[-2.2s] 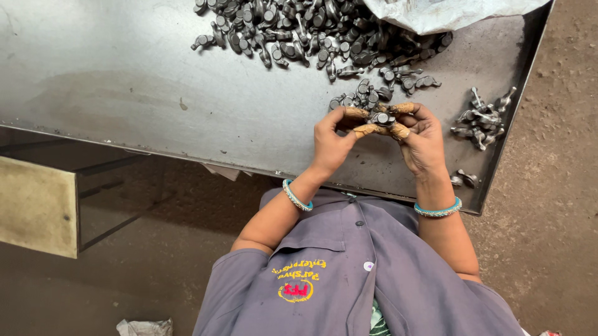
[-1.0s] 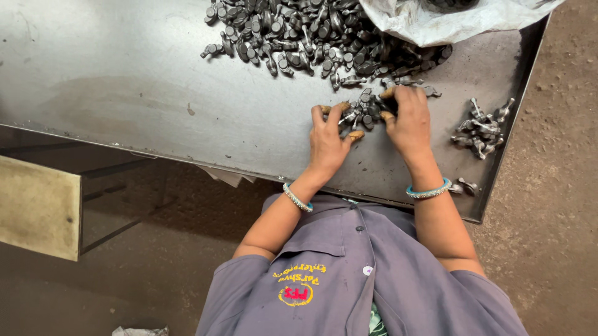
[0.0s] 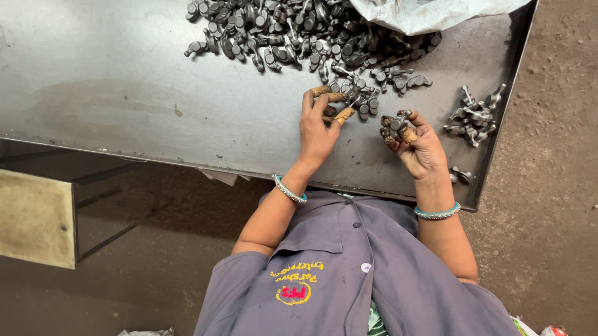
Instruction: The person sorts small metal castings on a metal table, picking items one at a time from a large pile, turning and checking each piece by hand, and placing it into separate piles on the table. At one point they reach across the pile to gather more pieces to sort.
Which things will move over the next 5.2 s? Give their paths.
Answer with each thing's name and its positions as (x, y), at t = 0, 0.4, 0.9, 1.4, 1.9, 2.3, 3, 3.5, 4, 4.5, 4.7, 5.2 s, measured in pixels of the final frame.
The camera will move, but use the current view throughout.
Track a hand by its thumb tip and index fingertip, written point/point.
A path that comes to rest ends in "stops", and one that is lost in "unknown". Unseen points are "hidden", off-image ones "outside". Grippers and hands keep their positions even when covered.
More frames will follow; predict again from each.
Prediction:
small metal casting: (397, 123) (376, 136) hidden hidden hidden hidden hidden hidden hidden hidden hidden hidden
small metal casting: (370, 106) (370, 106) (368, 113) (396, 120) (380, 133) hidden hidden hidden hidden hidden hidden hidden
small metal casting: hidden hidden hidden (367, 109) (365, 111) (368, 109) (395, 120) (403, 76) hidden hidden hidden hidden
small metal casting: hidden hidden hidden hidden hidden hidden (357, 101) (359, 100) (363, 109) (368, 115) (372, 113) hidden
left hand: (341, 115)/(334, 97) (339, 112)/(328, 96) (335, 114)/(327, 99) (349, 121)/(349, 106) (348, 120)/(345, 105) (340, 116)/(337, 101) (346, 115)/(341, 100) (347, 110)/(350, 97) (348, 106)/(352, 101) (356, 113)/(359, 109) (351, 112)/(349, 99) (333, 109)/(347, 81)
right hand: (407, 127)/(402, 108) (382, 139)/(377, 125) (371, 125)/(379, 109) (404, 123)/(402, 106) (388, 131)/(382, 117) (358, 120)/(376, 98) (401, 124)/(393, 110) (417, 83)/(414, 66) (372, 108)/(370, 94) (379, 106)/(380, 105) (386, 99)/(395, 90) (364, 117)/(374, 102)

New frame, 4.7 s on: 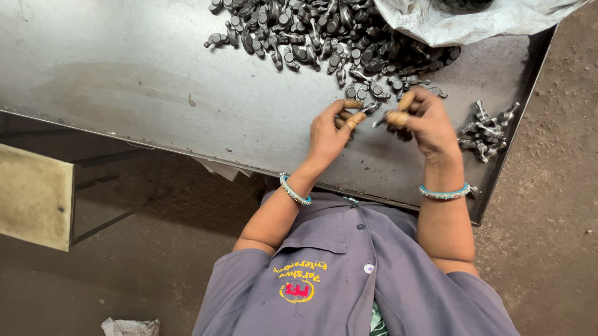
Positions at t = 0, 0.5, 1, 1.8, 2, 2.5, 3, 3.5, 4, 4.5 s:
small metal casting: (370, 108) (371, 114) (392, 124) hidden hidden hidden hidden hidden hidden hidden
small metal casting: hidden hidden (363, 106) (367, 108) (379, 112) (400, 119) hidden hidden hidden hidden
small metal casting: hidden (373, 95) (373, 95) (373, 95) (373, 95) (373, 95) (370, 101) (380, 121) hidden hidden
small metal casting: hidden hidden hidden hidden hidden hidden (362, 128) (362, 128) (364, 127) (398, 124)
left hand: (361, 117)/(360, 105) (343, 113)/(360, 86) (345, 119)/(358, 95) (344, 130)/(353, 113) (348, 131)/(354, 115) (355, 139)/(361, 122) (350, 100)/(360, 61) (353, 105)/(363, 64) (347, 105)/(359, 75) (348, 124)/(359, 96)
right hand: (397, 107)/(406, 99) (373, 124)/(384, 110) (404, 127)/(395, 116) (378, 116)/(382, 105) (390, 114)/(396, 106) (409, 104)/(415, 90) (384, 107)/(388, 99) (398, 117)/(401, 106) (351, 136)/(373, 116) (403, 126)/(399, 114)

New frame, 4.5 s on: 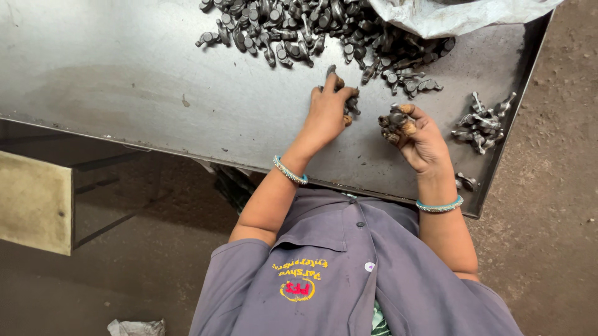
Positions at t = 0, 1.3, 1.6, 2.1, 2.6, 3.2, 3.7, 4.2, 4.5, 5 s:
small metal casting: hidden (375, 127) (394, 129) (396, 112) hidden hidden hidden hidden hidden hidden
small metal casting: hidden (355, 124) (355, 124) (355, 124) (362, 122) (393, 123) hidden hidden hidden hidden
handful of metal castings: (297, 47) (297, 48) (309, 71) (323, 91) (326, 97) (352, 106) (351, 110) (347, 111) (351, 107) hidden
small metal casting: hidden hidden hidden hidden hidden hidden (373, 104) (394, 120) (411, 127) (393, 118)
left hand: (346, 119)/(356, 91) (295, 80)/(294, 34) (310, 111)/(305, 60) (317, 120)/(313, 71) (321, 121)/(316, 75) (357, 133)/(347, 93) (346, 134)/(338, 101) (353, 140)/(344, 117) (363, 138)/(356, 116) (357, 140)/(351, 120)
right hand: (401, 120)/(397, 107) (373, 136)/(388, 119) (405, 127)/(403, 117) (408, 121)/(411, 99) (359, 138)/(367, 129) (406, 127)/(402, 116) (386, 107)/(398, 79) (381, 127)/(398, 116) (419, 127)/(417, 109) (408, 116)/(408, 94)

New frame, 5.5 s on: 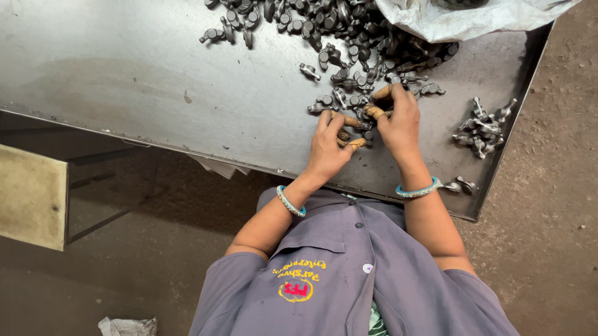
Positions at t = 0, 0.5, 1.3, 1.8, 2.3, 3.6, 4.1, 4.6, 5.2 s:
small metal casting: (379, 104) (396, 112) (377, 141) hidden hidden hidden hidden hidden hidden
small metal casting: hidden (368, 116) (368, 116) (366, 120) (390, 117) hidden hidden hidden hidden
small metal casting: hidden hidden hidden hidden (361, 121) (369, 128) (367, 138) hidden hidden
small metal casting: hidden hidden hidden hidden hidden hidden hidden (368, 132) (393, 134)
left hand: (355, 143)/(347, 121) (361, 150)/(357, 132) (362, 165)/(356, 145) (354, 146)/(350, 126) (359, 132)/(360, 112) (358, 128)/(363, 115) (360, 129)/(359, 123) (332, 122)/(329, 89) (336, 124)/(335, 92)
right hand: (377, 109)/(384, 97) (401, 123)/(413, 104) (394, 137)/(392, 122) (372, 116)/(375, 107) (392, 122)/(403, 108) (374, 130)/(381, 117) (374, 137)/(374, 129) (358, 145)/(378, 122) (404, 135)/(396, 123)

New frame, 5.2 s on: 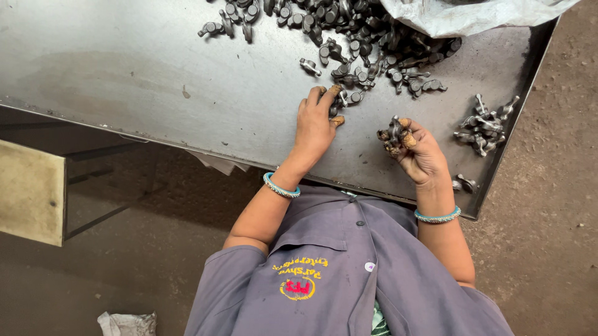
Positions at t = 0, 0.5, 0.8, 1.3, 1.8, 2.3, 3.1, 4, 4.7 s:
small metal casting: (395, 131) (444, 45) hidden hidden hidden hidden hidden hidden hidden
small metal casting: (355, 97) (355, 97) (354, 99) (395, 118) (381, 142) hidden hidden hidden hidden
small metal casting: hidden hidden hidden (344, 95) (370, 112) (370, 109) (389, 125) hidden hidden
small metal casting: hidden hidden hidden hidden (358, 120) (355, 120) (355, 124) (368, 135) hidden
left hand: (337, 120)/(336, 88) (334, 118)/(336, 87) (330, 118)/(333, 89) (336, 118)/(336, 89) (352, 131)/(360, 103) (348, 129)/(354, 100) (349, 136)/(345, 106) (356, 129)/(364, 118) (331, 93)/(334, 37)
right hand: (406, 132)/(398, 120) (413, 93)/(419, 69) (361, 112)/(358, 91) (396, 124)/(399, 109) (389, 138)/(385, 128) (377, 118)/(386, 107) (402, 115)/(404, 112) (386, 123)/(381, 124) (356, 119)/(360, 102)

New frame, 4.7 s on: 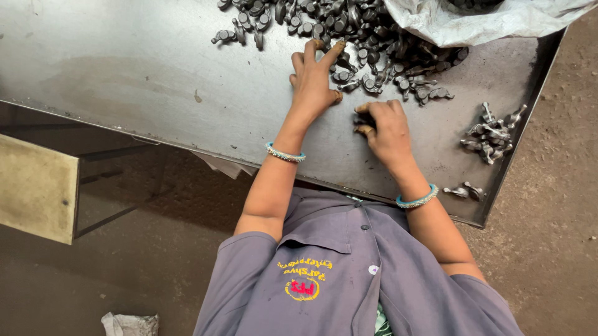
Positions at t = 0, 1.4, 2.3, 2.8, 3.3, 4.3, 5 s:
small metal casting: hidden (376, 114) (404, 131) (416, 107) hidden hidden hidden
small metal casting: hidden hidden (362, 94) (362, 94) (362, 94) (370, 111) (382, 136)
small metal casting: hidden hidden (346, 114) (348, 111) (346, 115) (344, 128) (350, 121)
left hand: (338, 100)/(341, 46) (347, 128)/(351, 97) (349, 123)/(353, 95) (350, 118)/(354, 91) (339, 119)/(349, 94) (342, 135)/(343, 116) (349, 130)/(339, 112)
right hand: (362, 126)/(366, 109) (375, 127)/(377, 105) (410, 130)/(408, 118) (419, 115)/(425, 97) (376, 122)/(381, 117) (375, 122)/(381, 110) (393, 139)/(388, 127)

